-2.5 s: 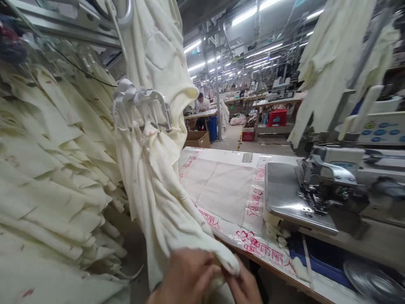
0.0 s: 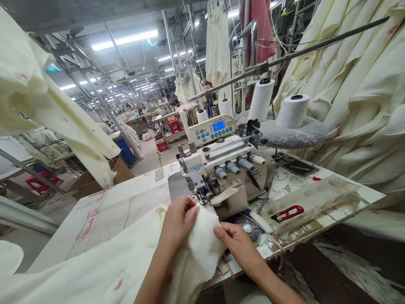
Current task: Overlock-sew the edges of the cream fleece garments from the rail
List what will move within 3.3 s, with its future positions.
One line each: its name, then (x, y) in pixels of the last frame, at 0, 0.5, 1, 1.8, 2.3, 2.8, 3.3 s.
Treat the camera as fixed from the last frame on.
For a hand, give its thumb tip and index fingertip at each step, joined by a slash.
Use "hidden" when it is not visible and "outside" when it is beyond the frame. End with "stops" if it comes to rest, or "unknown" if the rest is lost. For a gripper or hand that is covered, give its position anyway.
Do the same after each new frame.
cream fleece garment: (127, 262) (132, 253) (129, 256) (117, 283) (113, 286) (117, 286) (83, 293)
left hand: (196, 206)/(196, 210) (197, 204)/(195, 210) (208, 233)/(209, 218) (222, 264)/(229, 254) (188, 207)/(186, 200) (184, 187)/(182, 187) (170, 176)/(167, 177)
right hand: (216, 223)/(216, 243) (222, 225)/(208, 211) (224, 243)/(221, 216) (237, 260)/(227, 224) (241, 246)/(232, 247) (217, 212)/(213, 211) (210, 253)/(202, 250)

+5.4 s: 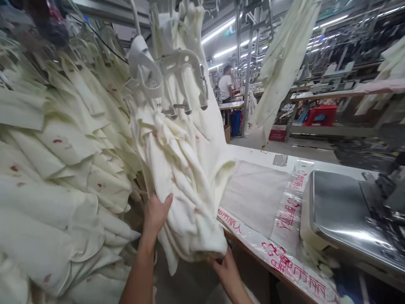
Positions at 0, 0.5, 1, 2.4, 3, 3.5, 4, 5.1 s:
cream fleece garment: (180, 190) (211, 214) (222, 198) (236, 201) (241, 203) (261, 206) (255, 206) (231, 200)
left hand: (167, 193)/(160, 191) (292, 188)/(302, 171) (297, 164)/(289, 143) (396, 235)/(386, 239) (392, 238)/(384, 240) outside outside (357, 198)/(352, 194)
right hand: (212, 254)/(215, 238) (298, 286)/(288, 263) outside outside outside outside outside outside

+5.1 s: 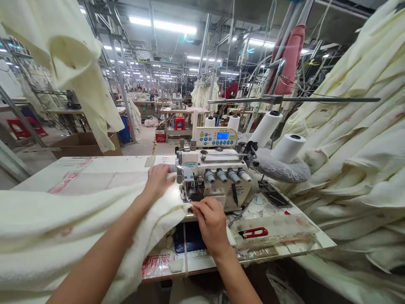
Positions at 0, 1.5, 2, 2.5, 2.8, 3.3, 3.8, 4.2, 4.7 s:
cream fleece garment: (89, 232) hidden (54, 24) stops
cream fleece garment: hidden hidden hidden outside outside outside (75, 246) (56, 232) (87, 226)

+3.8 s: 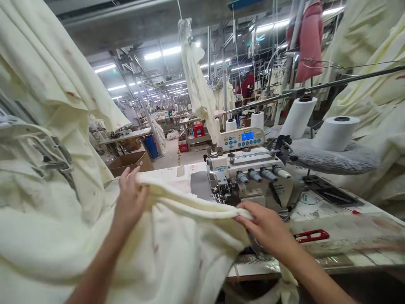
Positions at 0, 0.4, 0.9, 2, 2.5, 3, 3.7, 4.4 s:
cream fleece garment: (146, 245) (132, 234) (149, 231) (154, 236) (151, 230) (162, 220) (153, 236) (140, 247)
right hand: (242, 217)/(238, 216) (232, 210)/(230, 212) (234, 203)/(233, 208) (240, 236)/(234, 247) (236, 223)/(229, 208) (236, 228)/(237, 237) (241, 252)/(237, 263) (245, 242)/(237, 238)

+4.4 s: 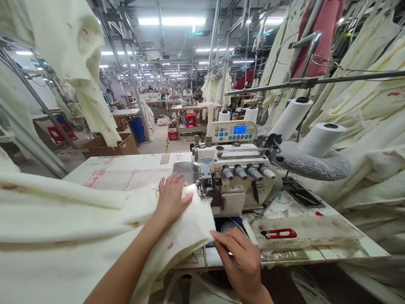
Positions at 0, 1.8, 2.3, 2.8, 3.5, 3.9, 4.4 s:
cream fleece garment: (101, 236) (43, 252) outside stops
cream fleece garment: hidden hidden hidden outside (80, 254) (72, 262) (44, 301)
left hand: (188, 190)/(186, 186) (107, 243)/(113, 232) unknown
right hand: (218, 236)/(211, 232) (223, 248)/(228, 222) unknown

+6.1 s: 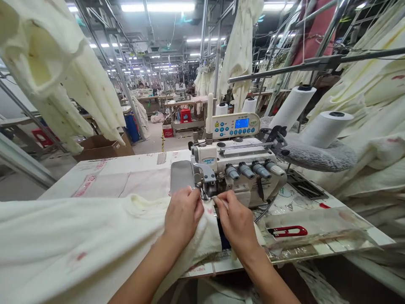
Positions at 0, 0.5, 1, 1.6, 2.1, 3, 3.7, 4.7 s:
cream fleece garment: (101, 245) (98, 247) (107, 241) (118, 233) (107, 250) (90, 249) (92, 243) (66, 264)
left hand: (197, 200)/(198, 205) (196, 199)/(197, 204) (197, 201)/(196, 205) (195, 195)/(195, 198) (206, 258)/(215, 256) (193, 201)/(193, 193) (187, 174)/(185, 174) (220, 249)/(206, 263)
right hand: (219, 199)/(217, 202) (216, 217)/(216, 240) (220, 226)/(214, 228) (218, 216)/(216, 206) (220, 256)/(221, 268) (234, 260)/(227, 260) (218, 209)/(214, 209) (217, 223)/(216, 235)

